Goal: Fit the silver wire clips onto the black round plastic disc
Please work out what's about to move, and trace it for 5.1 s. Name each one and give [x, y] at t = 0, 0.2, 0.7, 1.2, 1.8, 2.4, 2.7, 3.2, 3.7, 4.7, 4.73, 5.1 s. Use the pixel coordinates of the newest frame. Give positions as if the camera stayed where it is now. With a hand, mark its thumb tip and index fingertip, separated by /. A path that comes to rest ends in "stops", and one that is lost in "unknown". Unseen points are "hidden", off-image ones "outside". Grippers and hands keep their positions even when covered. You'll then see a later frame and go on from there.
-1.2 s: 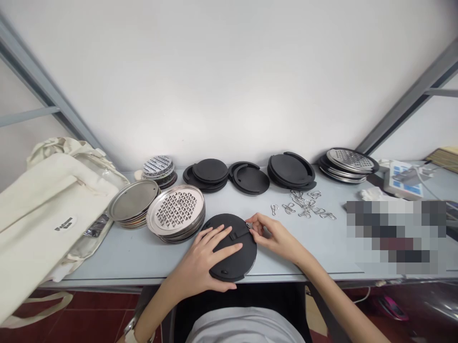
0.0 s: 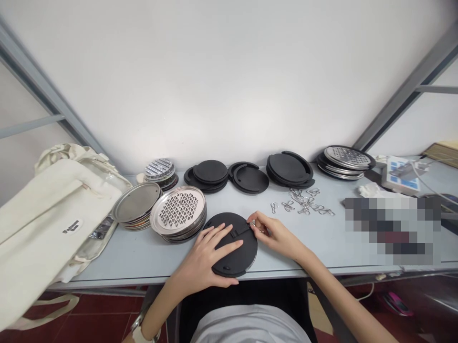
left hand: [233, 281]/[243, 242] [232, 280]/[242, 241] [240, 270]/[244, 239] [241, 269]/[245, 239] [241, 268]/[245, 239] [241, 270]/[244, 239] [242, 271]/[244, 240] [241, 270]/[243, 240] [243, 272]/[243, 240] [248, 277]/[245, 241] stops
right hand: [253, 226]/[249, 226] [253, 223]/[249, 221] [253, 222]/[249, 225] [253, 222]/[254, 227] [251, 220]/[256, 230] [250, 222]/[259, 233] [250, 221]/[258, 233] stops

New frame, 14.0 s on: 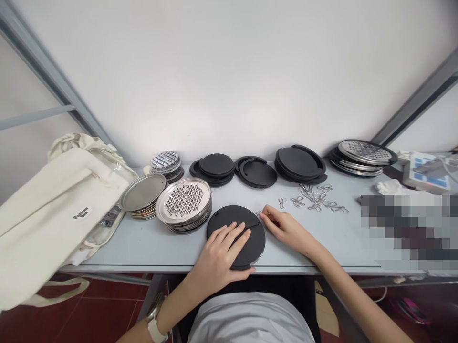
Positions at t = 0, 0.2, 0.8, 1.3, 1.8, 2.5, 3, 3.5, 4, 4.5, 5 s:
right hand: [261, 216]/[267, 224] [261, 215]/[267, 224] [259, 218]/[265, 226] [260, 220]/[265, 228] [258, 219]/[262, 228] [257, 220]/[262, 230] [257, 219]/[263, 235] [259, 220]/[267, 236] [261, 216]/[268, 224] [260, 215]/[265, 225] [258, 217]/[264, 226]

